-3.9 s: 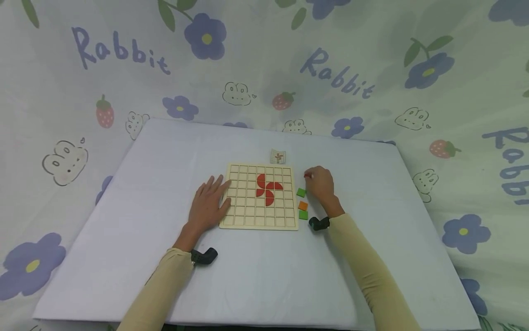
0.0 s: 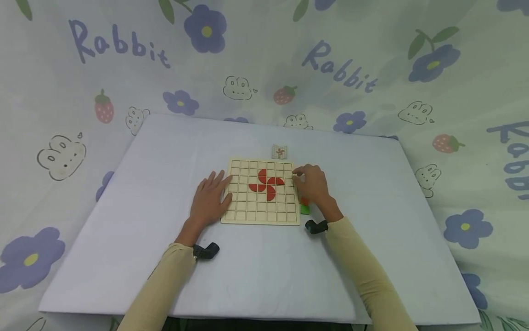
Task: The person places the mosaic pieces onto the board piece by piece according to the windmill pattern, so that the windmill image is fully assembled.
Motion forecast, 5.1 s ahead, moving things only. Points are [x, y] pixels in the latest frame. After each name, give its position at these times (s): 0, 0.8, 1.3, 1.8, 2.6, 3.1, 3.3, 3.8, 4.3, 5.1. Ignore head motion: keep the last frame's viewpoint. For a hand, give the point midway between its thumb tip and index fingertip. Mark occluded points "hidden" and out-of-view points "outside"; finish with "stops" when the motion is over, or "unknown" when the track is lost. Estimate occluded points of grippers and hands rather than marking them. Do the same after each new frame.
green square mosaic piece: hidden [302, 188] [283, 190] [259, 198] stops
orange square mosaic piece: [304, 201] [304, 201] [304, 201] [304, 201] [304, 202] [303, 203] [303, 203] [305, 199] [302, 199] [280, 204]
right hand: [289, 175] [297, 191] [278, 192] [254, 204] [261, 200] [286, 202] [295, 205] [301, 203] [297, 199] [276, 207]

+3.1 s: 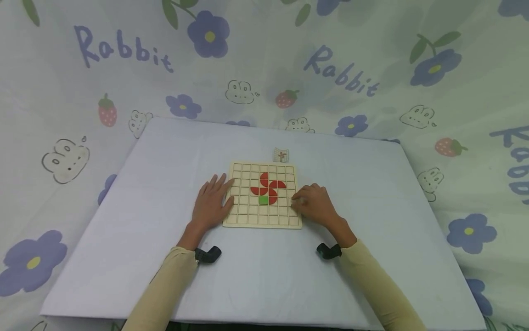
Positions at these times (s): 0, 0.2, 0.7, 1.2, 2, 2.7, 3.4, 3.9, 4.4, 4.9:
orange square mosaic piece: [305, 206] [305, 206] [307, 203] [304, 202] [281, 207] [261, 209] stops
right hand: [288, 205] [297, 208] [303, 207] [299, 202] [278, 210] [257, 214] [254, 215] [268, 213] [300, 219] [303, 218]

